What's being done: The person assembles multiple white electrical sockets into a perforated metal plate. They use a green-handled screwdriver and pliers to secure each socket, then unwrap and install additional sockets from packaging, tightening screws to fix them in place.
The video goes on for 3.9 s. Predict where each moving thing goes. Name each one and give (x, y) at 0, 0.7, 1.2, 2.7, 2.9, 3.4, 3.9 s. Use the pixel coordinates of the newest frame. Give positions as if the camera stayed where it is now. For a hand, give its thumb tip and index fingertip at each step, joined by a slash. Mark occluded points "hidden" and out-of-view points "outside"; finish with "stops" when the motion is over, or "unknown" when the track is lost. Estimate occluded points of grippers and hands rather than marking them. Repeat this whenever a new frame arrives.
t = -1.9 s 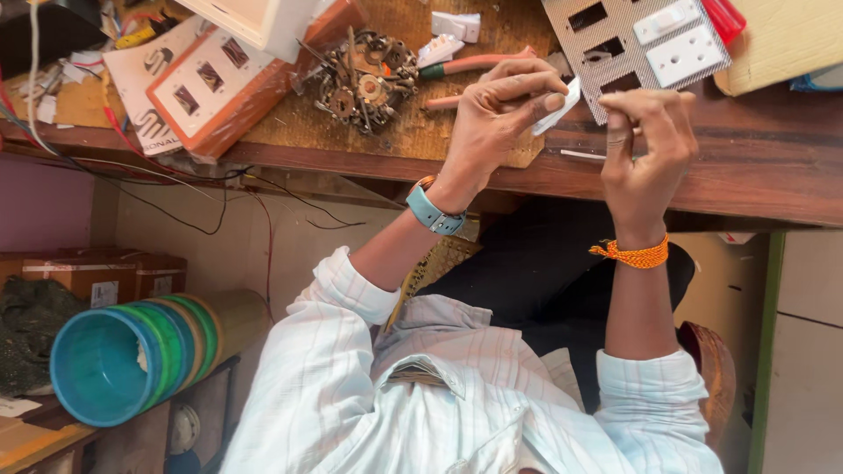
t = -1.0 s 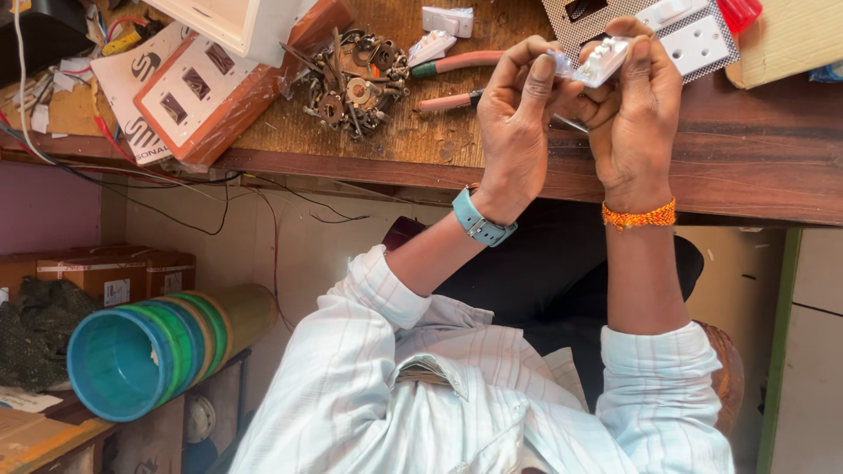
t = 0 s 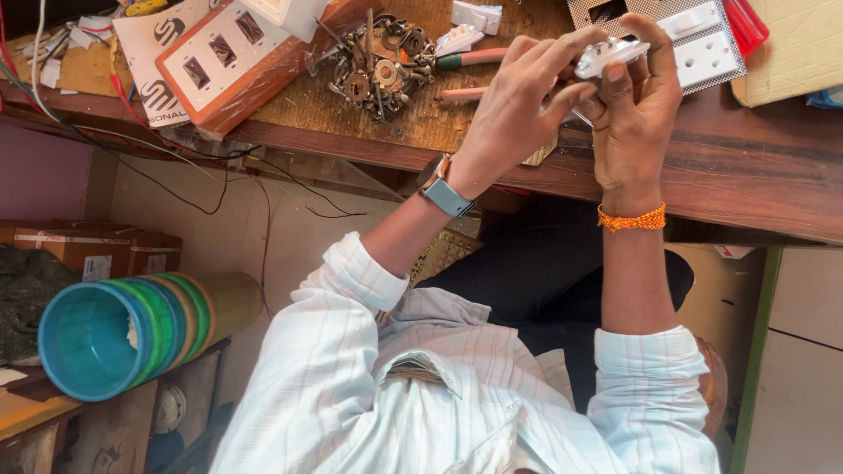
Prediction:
white rocker switch: (611, 55) (529, 44) (475, 49) (766, 99) (769, 110) (817, 110) (637, 55)
perforated metal switch plate: (653, 24) (653, 24) (653, 24) (653, 24) (684, 22) (695, 14) (598, 52)
clear plastic wrapper: (601, 62) (523, 87) (470, 165) hidden hidden hidden hidden
left hand: (585, 89)/(594, 26) (508, 70)/(510, 33) (455, 58)/(455, 9) (610, 12)/outside (629, 9)/outside outside (541, 2)/outside
right hand: (615, 63)/(624, 21) (514, 114)/(535, 64) (493, 142)/(478, 138) (749, 109)/(795, 73) (752, 109)/(796, 81) (824, 122)/(841, 87) (652, 55)/outside

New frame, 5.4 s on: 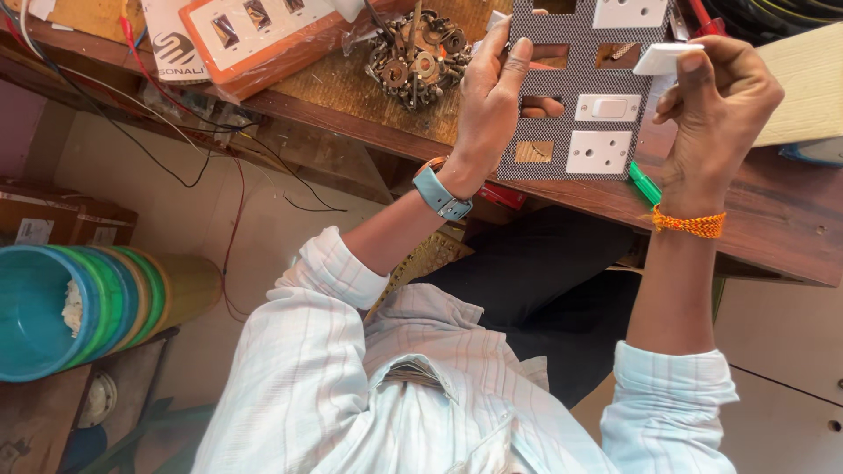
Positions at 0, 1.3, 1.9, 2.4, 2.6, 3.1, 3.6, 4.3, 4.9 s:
white rocker switch: (666, 58) (616, 81) (808, 208) (791, 176) (783, 161) (564, 108) (617, 132) (628, 125) (628, 125)
perforated metal switch plate: (584, 76) (578, 100) (780, 197) (787, 210) (745, 158) (529, 98) (607, 105) stops
green-handled screwdriver: (636, 174) (636, 174) (636, 174) (636, 174) (636, 174) (686, 180) (738, 187) (717, 173) (721, 178)
pliers with pink handles: hidden hidden (574, 87) (632, 26) (594, 38) stops
left hand: (522, 44)/(532, 18) (530, 57)/(550, 44) (525, 93)/(584, 68) (619, 63)/(628, 21) (572, 174)/(590, 140) (484, 142)/(480, 113) (556, 137)/(548, 117) (492, 70)/(558, 28) (479, 79)/(543, 37)
right hand: (689, 53)/(686, 57) (638, 88)/(619, 59) (833, 232)/(803, 205) (840, 250)/(818, 218) (788, 204)/(768, 166) (598, 143)/(585, 137) (745, 184)/(745, 162) (722, 173)/(718, 180) (729, 188)/(723, 187)

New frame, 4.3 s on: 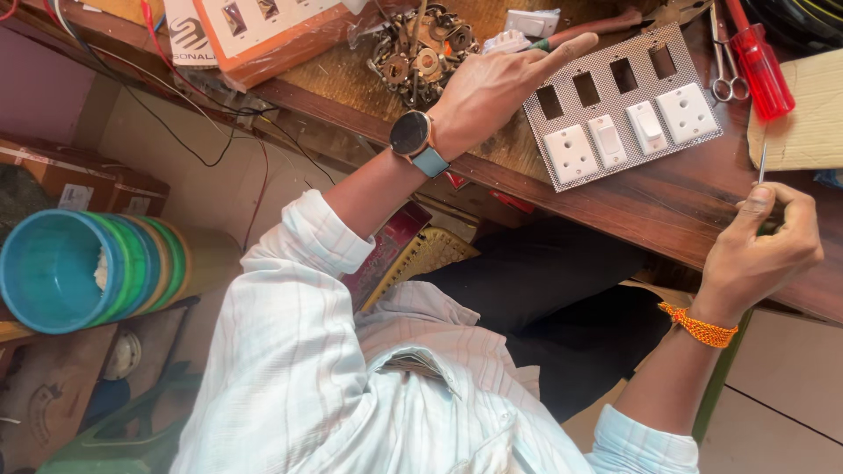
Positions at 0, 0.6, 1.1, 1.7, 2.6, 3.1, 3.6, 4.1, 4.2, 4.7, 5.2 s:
green-handled screwdriver: (760, 192) (767, 198) (771, 192) (762, 217) (751, 230) (707, 223) (741, 214) (742, 234) (727, 232) (724, 221) (777, 220)
small clear packet of screws: hidden hidden (523, 81) (658, 195) (701, 206) (686, 175) (690, 190) (694, 204) (687, 206) (670, 202) (718, 191)
left hand: (517, 65)/(588, 23) (503, 73)/(571, 33) (514, 93)/(531, 34) (655, 194)/(686, 152) (720, 210)/(726, 199) (695, 174)/(700, 176) (693, 224)/(722, 223) (699, 205)/(709, 194) (693, 205)/(703, 193) (689, 190)/(686, 183) (713, 219)/(722, 182)
right hand: (762, 194)/(756, 201) (768, 212)/(762, 210) (775, 201)/(765, 208) (755, 224)/(717, 202) (730, 211)/(721, 212) (698, 218)/(706, 201) (722, 211)/(727, 190) (718, 221)/(712, 195) (698, 208)/(697, 198) (690, 200)/(691, 202) (748, 203)/(729, 201)

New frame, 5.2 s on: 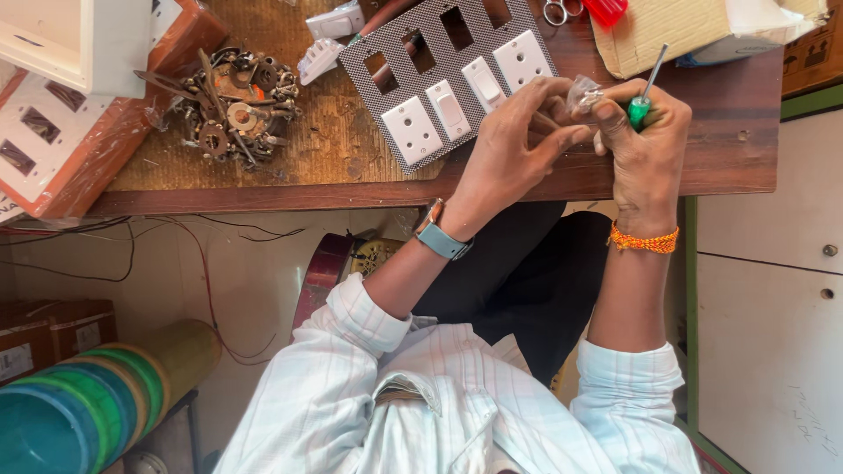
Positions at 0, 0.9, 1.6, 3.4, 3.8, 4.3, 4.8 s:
green-handled screwdriver: (640, 105) (627, 103) (626, 98) (619, 84) (617, 83) (631, 101) (629, 102)
small clear packet of screws: (584, 95) (601, 97) (599, 100) hidden hidden hidden hidden
small metal screw: hidden hidden hidden hidden (580, 79) (582, 102) (574, 105)
left hand: (582, 132)/(572, 92) (579, 109)/(578, 99) (580, 106)/(579, 96) (468, 56)/(447, 8) (495, 127)/(460, 49) (541, 167)/(542, 118) (560, 132)/(575, 104)
right hand: (599, 105)/(592, 104) (590, 110)/(587, 100) (597, 110)/(589, 97) (575, 78)/(587, 73) (568, 73)/(584, 72) (590, 101)/(597, 89) (593, 110)/(595, 87)

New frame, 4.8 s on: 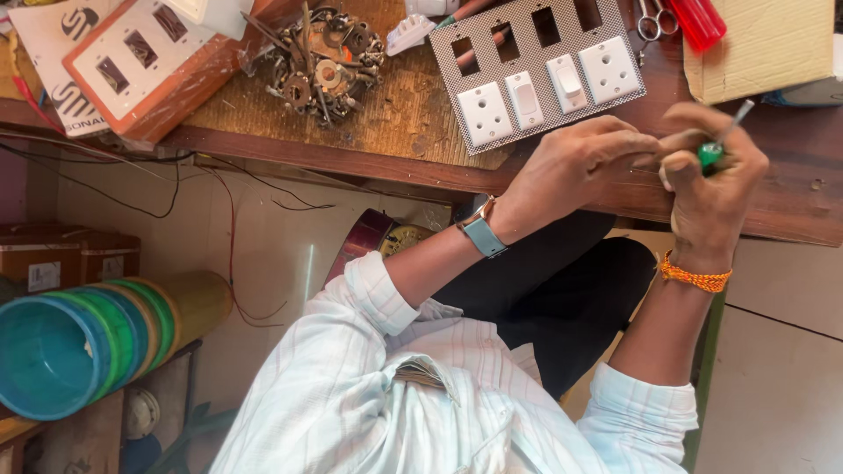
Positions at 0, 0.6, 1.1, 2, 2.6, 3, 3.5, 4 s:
green-handled screwdriver: (713, 149) (682, 151) (682, 160) (655, 165) (662, 165) (693, 152) (683, 170) (714, 154)
small metal screw: (654, 139) (645, 140) (631, 144) (609, 150) (618, 147) (647, 132) (659, 134) (672, 136)
left hand: (630, 162)/(655, 138) (625, 151)/(644, 125) (639, 146)/(643, 125) (592, 112)/(620, 68) (594, 117)/(621, 75) (635, 144)/(635, 99) (663, 130)/(678, 97) (672, 143)/(677, 123)
right hand: (675, 148)/(678, 125) (652, 142)/(641, 146) (641, 148)/(641, 141) (617, 150)/(625, 156) (623, 148)/(630, 157) (647, 134)/(653, 139) (644, 150)/(660, 164) (676, 145)/(674, 143)

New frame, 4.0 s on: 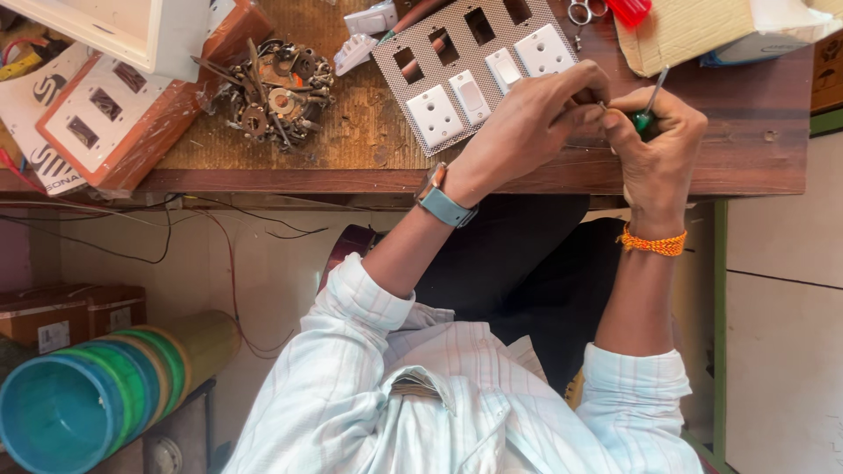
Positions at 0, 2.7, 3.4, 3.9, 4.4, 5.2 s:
white rocker switch: (504, 71) (522, 94) (490, 271) (482, 273) (485, 272) hidden
perforated metal switch plate: (476, 61) (489, 111) (473, 278) (470, 287) (474, 284) (463, 280)
green-handled screwdriver: (645, 115) (644, 84) (558, 277) (555, 277) (533, 290) (473, 272)
small metal screw: (602, 104) (604, 72) (534, 261) (530, 263) hidden hidden
left hand: (602, 110)/(601, 91) (476, 11)/outside (410, 267)/(406, 245) (466, 277)/(451, 230) (464, 275)/(457, 241) (455, 276)/(446, 245)
right hand: (606, 112)/(610, 111) (614, 91)/(615, 90) (536, 264)/(541, 269) (527, 268)/(540, 269) (501, 271)/(512, 271) (460, 265)/(470, 267)

